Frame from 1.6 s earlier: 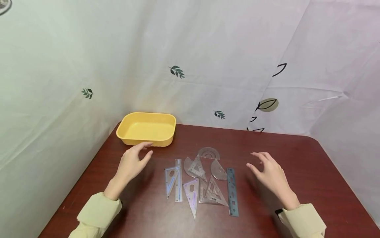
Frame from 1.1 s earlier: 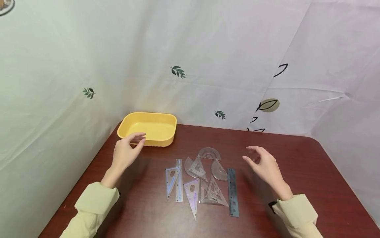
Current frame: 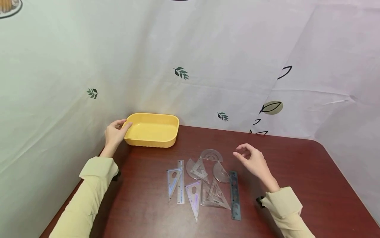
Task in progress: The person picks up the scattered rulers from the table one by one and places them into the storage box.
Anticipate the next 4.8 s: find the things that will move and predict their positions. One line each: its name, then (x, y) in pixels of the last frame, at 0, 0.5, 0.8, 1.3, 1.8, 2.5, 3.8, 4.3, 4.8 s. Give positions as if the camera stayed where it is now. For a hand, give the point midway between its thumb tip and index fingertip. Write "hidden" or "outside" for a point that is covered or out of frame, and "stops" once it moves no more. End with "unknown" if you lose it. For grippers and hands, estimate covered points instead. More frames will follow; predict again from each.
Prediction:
yellow plastic storage box: (150, 130) (150, 130) (150, 130) (151, 132) (154, 133) (159, 137) (167, 144) stops
left hand: (123, 122) (119, 124) (118, 127) (117, 129) (122, 132) (125, 139) (134, 150) stops
right hand: (234, 153) (234, 154) (234, 155) (234, 157) (237, 161) (235, 167) (233, 182) stops

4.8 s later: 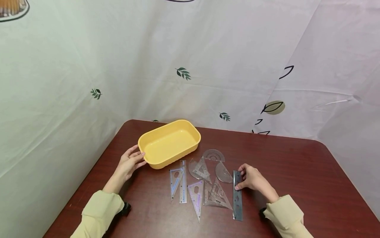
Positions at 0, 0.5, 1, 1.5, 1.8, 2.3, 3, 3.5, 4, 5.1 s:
translucent teal straight ruler: (237, 195) (239, 196) (236, 193) (221, 175) (207, 163) (189, 144) (171, 145) (167, 148) (167, 149) (167, 152)
right hand: (237, 183) (238, 178) (236, 171) (225, 156) (216, 146) (201, 130) (182, 132) (176, 136) (176, 138) (175, 134)

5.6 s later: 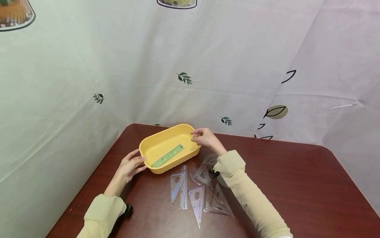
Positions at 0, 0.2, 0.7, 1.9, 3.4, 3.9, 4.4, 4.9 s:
small clear set square: (202, 176) (202, 176) (202, 176) (202, 176) (201, 174) (200, 172) (190, 159) (181, 152)
right hand: (188, 138) (194, 139) (206, 146) (201, 170) (201, 162) (196, 156) (188, 145) (180, 140)

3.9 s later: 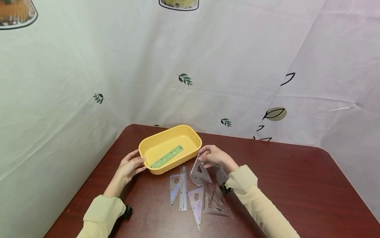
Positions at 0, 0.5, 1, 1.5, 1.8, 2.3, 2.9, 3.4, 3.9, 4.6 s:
small clear set square: (200, 173) (190, 159) (181, 152) (174, 148) (170, 150) (170, 153) stops
right hand: (196, 157) (188, 145) (180, 141) (175, 139) (172, 141) (171, 145) (172, 145) (172, 140) (174, 136) (189, 138)

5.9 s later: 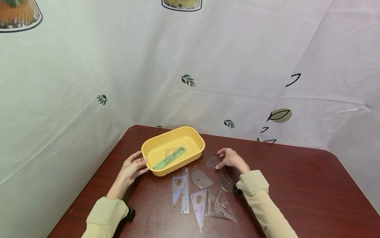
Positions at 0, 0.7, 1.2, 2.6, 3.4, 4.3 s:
clear protractor with arc cutout: (216, 163) (215, 163) (216, 162) (215, 150) (212, 141) (187, 143)
right hand: (215, 163) (216, 165) (217, 164) (219, 145) (218, 133) (189, 139)

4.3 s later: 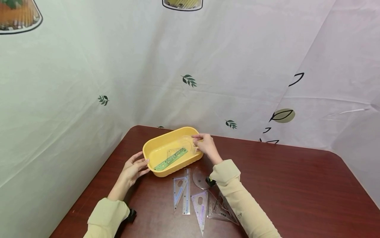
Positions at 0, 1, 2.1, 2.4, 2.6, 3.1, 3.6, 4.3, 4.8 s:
clear protractor with arc cutout: (188, 144) (178, 151) (175, 155) stops
right hand: (190, 139) (179, 145) (178, 147) (177, 145) (175, 146) (175, 149) (178, 156) (177, 178) (177, 184)

